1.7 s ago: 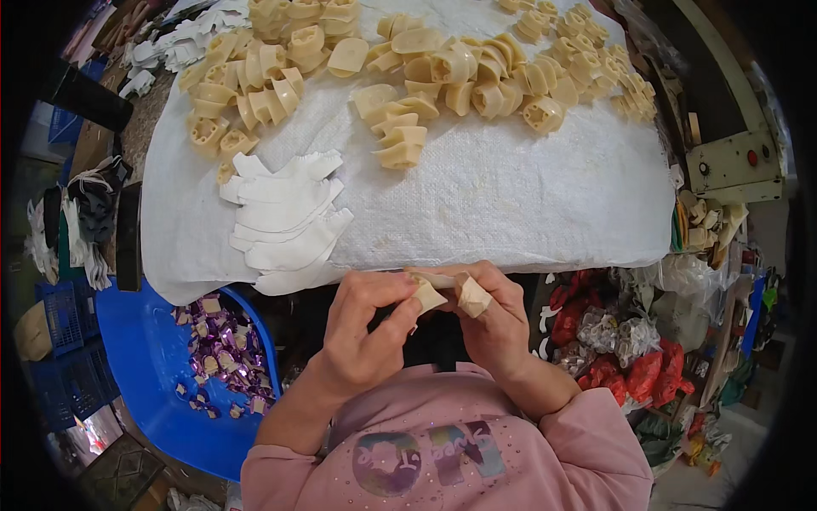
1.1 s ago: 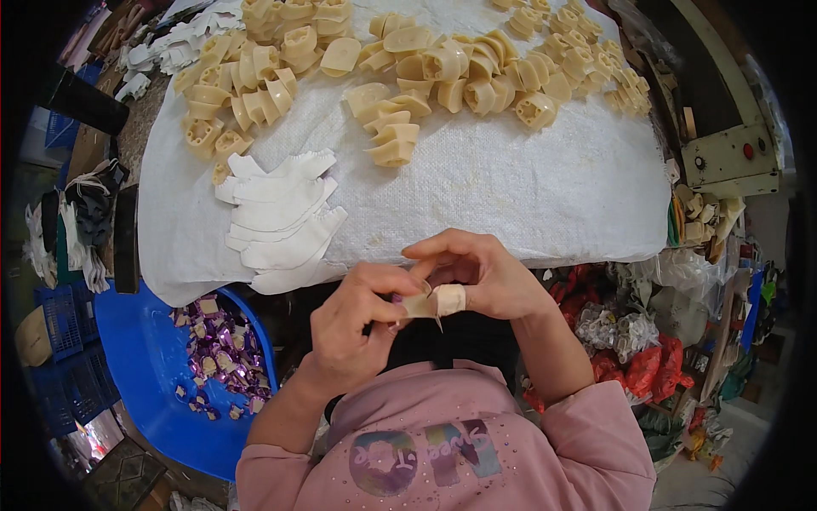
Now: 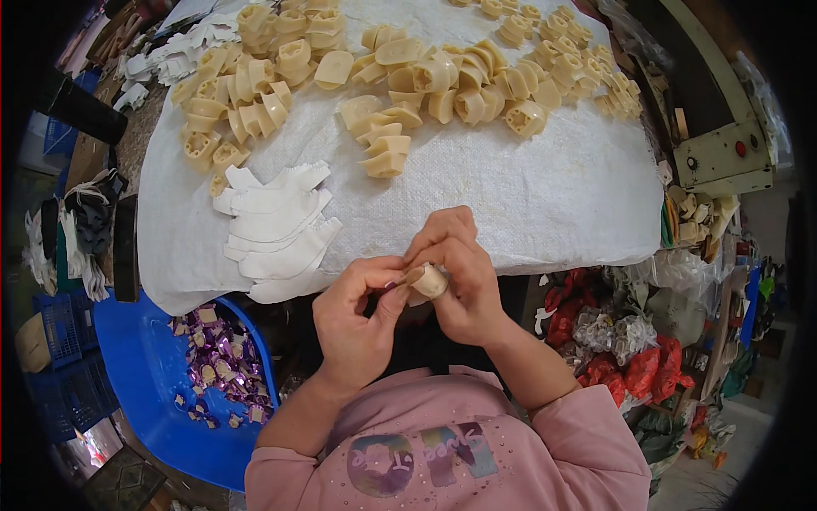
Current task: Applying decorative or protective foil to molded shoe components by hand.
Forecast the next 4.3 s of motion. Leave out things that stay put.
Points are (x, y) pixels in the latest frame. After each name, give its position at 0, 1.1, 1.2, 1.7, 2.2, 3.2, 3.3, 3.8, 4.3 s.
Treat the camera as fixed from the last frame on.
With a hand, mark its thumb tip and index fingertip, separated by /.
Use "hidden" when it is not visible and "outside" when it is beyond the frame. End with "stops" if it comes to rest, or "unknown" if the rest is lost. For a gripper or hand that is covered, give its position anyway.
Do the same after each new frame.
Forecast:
beige heel block with purple foil: (408, 284) (400, 302) (405, 307) (388, 290) (384, 280) (407, 293) (406, 295) (401, 289) (385, 278)
left hand: (409, 286)/(398, 278) (383, 293)/(390, 234) (376, 303)/(384, 231) (371, 281)/(364, 231) (322, 281)/(369, 217) (416, 304)/(399, 266) (421, 307)/(395, 270) (420, 291)/(383, 277) (404, 289)/(378, 271)
right hand: (411, 279)/(414, 268) (403, 288)/(389, 262) (398, 279)/(383, 273) (407, 294)/(372, 269) (418, 274)/(388, 234) (417, 267)/(412, 265) (425, 264)/(410, 268) (433, 259)/(396, 258) (415, 277)/(392, 242)

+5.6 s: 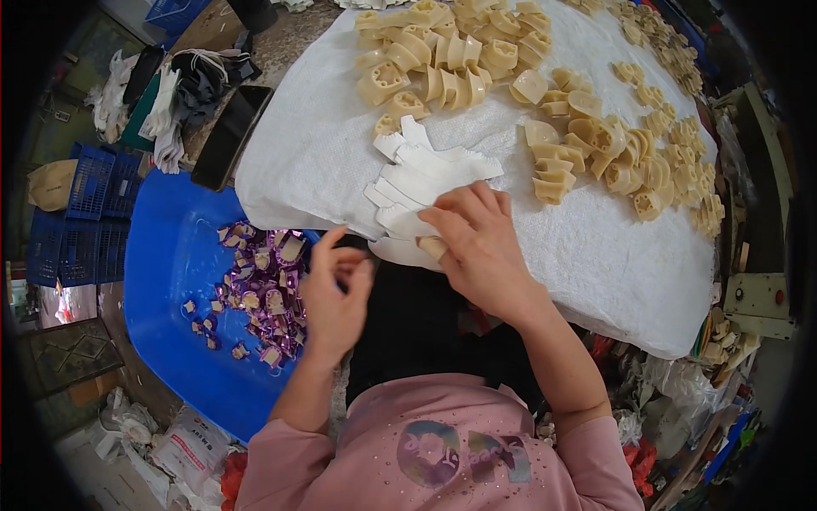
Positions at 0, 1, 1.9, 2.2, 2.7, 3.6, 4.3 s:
purple foil strip with white backing: (406, 253) (399, 225) (490, 270) (466, 233) (485, 226) (566, 270) (586, 311)
beige molded heel block: (551, 190) (551, 190) (551, 190) (551, 190) (585, 233) (563, 200) (563, 200)
beige molded heel block: hidden hidden hidden hidden (587, 219) (605, 242) (609, 233)
left hand: (354, 263)/(342, 230) (395, 233)/(379, 202) (501, 285)/(506, 238) (473, 233)/(486, 209) (485, 218)/(510, 210) (574, 282)/(586, 260) (586, 303)/(602, 292)
right hand: (447, 246)/(429, 220) (419, 237)/(423, 220) (546, 291)/(561, 266) (536, 209)/(568, 188) (597, 245)/(603, 217) (615, 258)/(621, 237) (617, 253)/(622, 225)

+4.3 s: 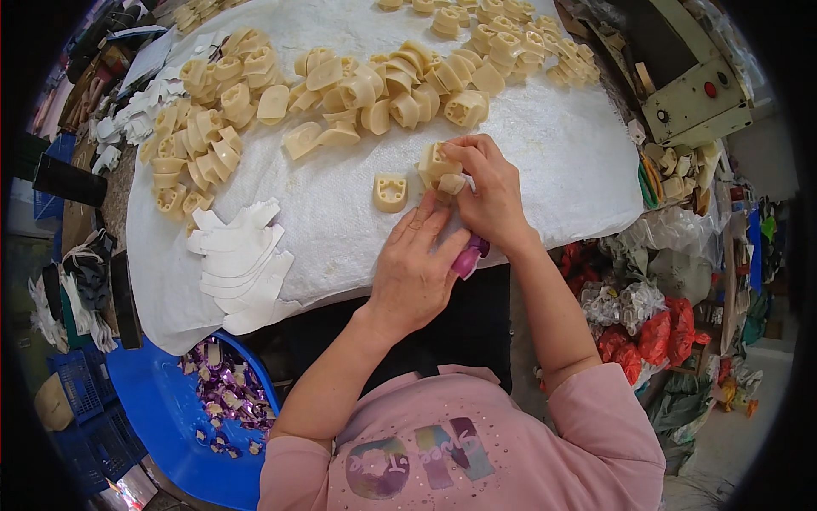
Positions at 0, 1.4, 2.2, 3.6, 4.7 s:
purple foil strip with white backing: (468, 257) (305, 279) (301, 283) (312, 292) (348, 303)
beige molded heel block: hidden hidden (377, 194) (335, 294) (361, 304)
left hand: (455, 252)/(466, 231) (294, 280)/(321, 256) (284, 286)/(312, 258) (293, 305)/(309, 283) (344, 306)/(340, 301)
right hand: (465, 178)/(444, 151) (379, 189)/(342, 160) (393, 208)/(381, 179) (362, 298)/(348, 293) (375, 311)/(362, 304)

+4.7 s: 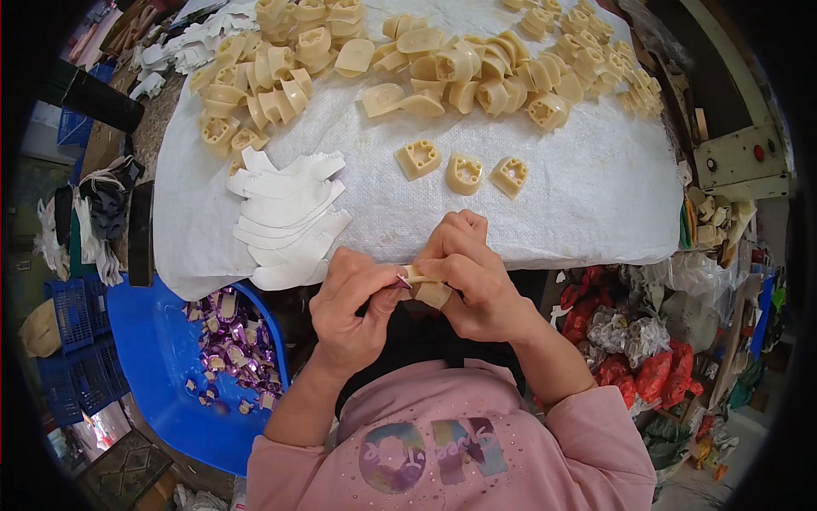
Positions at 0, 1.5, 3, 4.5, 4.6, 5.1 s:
purple foil strip with white backing: (405, 277) (418, 291) (405, 280) (425, 316) (414, 293) (400, 270)
beige molded heel block: (419, 281) (425, 291) (423, 281) (423, 313) (417, 303) (406, 281)
left hand: (401, 279)/(397, 274) (410, 307)/(411, 303) (418, 282)/(410, 272) (409, 312)/(410, 242) (394, 300)/(390, 237) (396, 279)/(386, 220)
right hand: (428, 291)/(422, 281) (449, 292)/(419, 279) (427, 278)/(430, 263) (408, 296)/(389, 289) (410, 302)/(383, 287) (420, 284)/(398, 241)

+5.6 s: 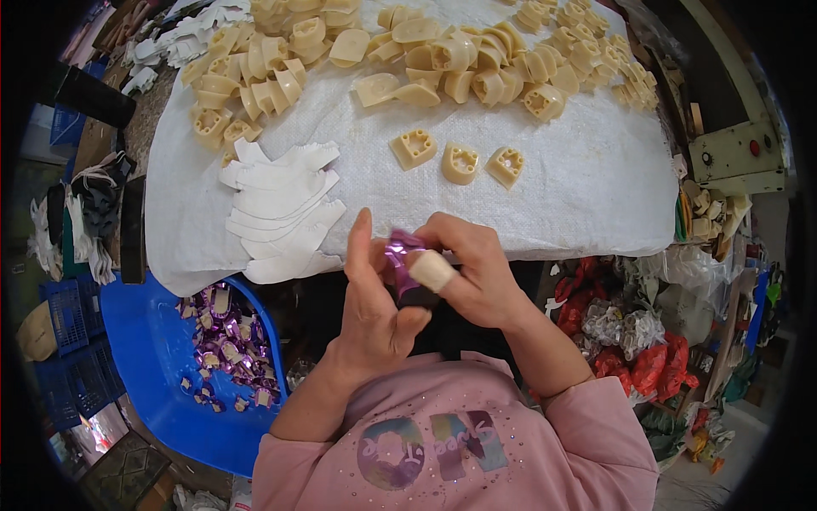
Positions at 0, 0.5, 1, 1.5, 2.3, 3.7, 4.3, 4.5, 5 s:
purple foil strip with white backing: (405, 263) (413, 283) (415, 276) (411, 271) (367, 288) hidden hidden hidden hidden
beige molded heel block: (407, 270) (416, 279) (415, 276) (411, 271) (367, 290) hidden hidden hidden hidden
purple foil strip with white backing: (291, 267) (291, 267) (291, 267) (291, 267) (291, 267) (349, 203) (364, 257) (355, 235) (357, 233)
beige molded heel block: (460, 164) (460, 164) (460, 164) (460, 164) (460, 164) (460, 164) (460, 164) (460, 164) (439, 193)
left hand: (431, 304)/(361, 209) (411, 288)/(414, 243) (433, 278)/(398, 251) (437, 263)/(397, 254) (376, 307)/(364, 298) (277, 262)/(288, 233) (396, 268)/(376, 212) (367, 234)/(378, 197) (333, 234)/(355, 199)
right hand: (408, 266)/(417, 250) (426, 251)/(424, 257) (434, 250)/(409, 248) (428, 253)/(403, 232) (363, 300)/(372, 268) (369, 200)/(365, 190) (396, 277)/(394, 253) (436, 232)/(446, 199) (461, 213)/(438, 178)

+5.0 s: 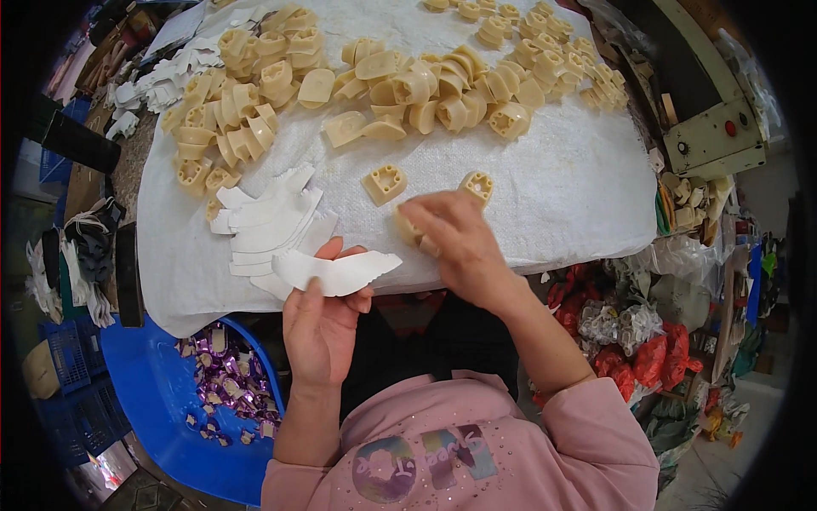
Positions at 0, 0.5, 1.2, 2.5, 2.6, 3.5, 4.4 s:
purple foil strip with white backing: (336, 272) (332, 279) (348, 275) (356, 282) (358, 282) (390, 302) (410, 274)
beige molded heel block: (411, 225) (426, 236) (478, 228) (389, 285) (390, 285) (403, 309) (383, 314)
left hand: (313, 275)/(331, 239) (300, 279)/(332, 248) (320, 276)/(350, 249) (338, 293)/(347, 273) (342, 294)/(352, 275) (395, 306)/(386, 294) (384, 319)/(373, 324)
right hand: (436, 241)/(408, 211) (428, 244)/(420, 218) (487, 242)/(490, 223) (416, 298)/(410, 287) (418, 298)/(408, 287) (418, 315)/(405, 308) (434, 290)/(416, 273)

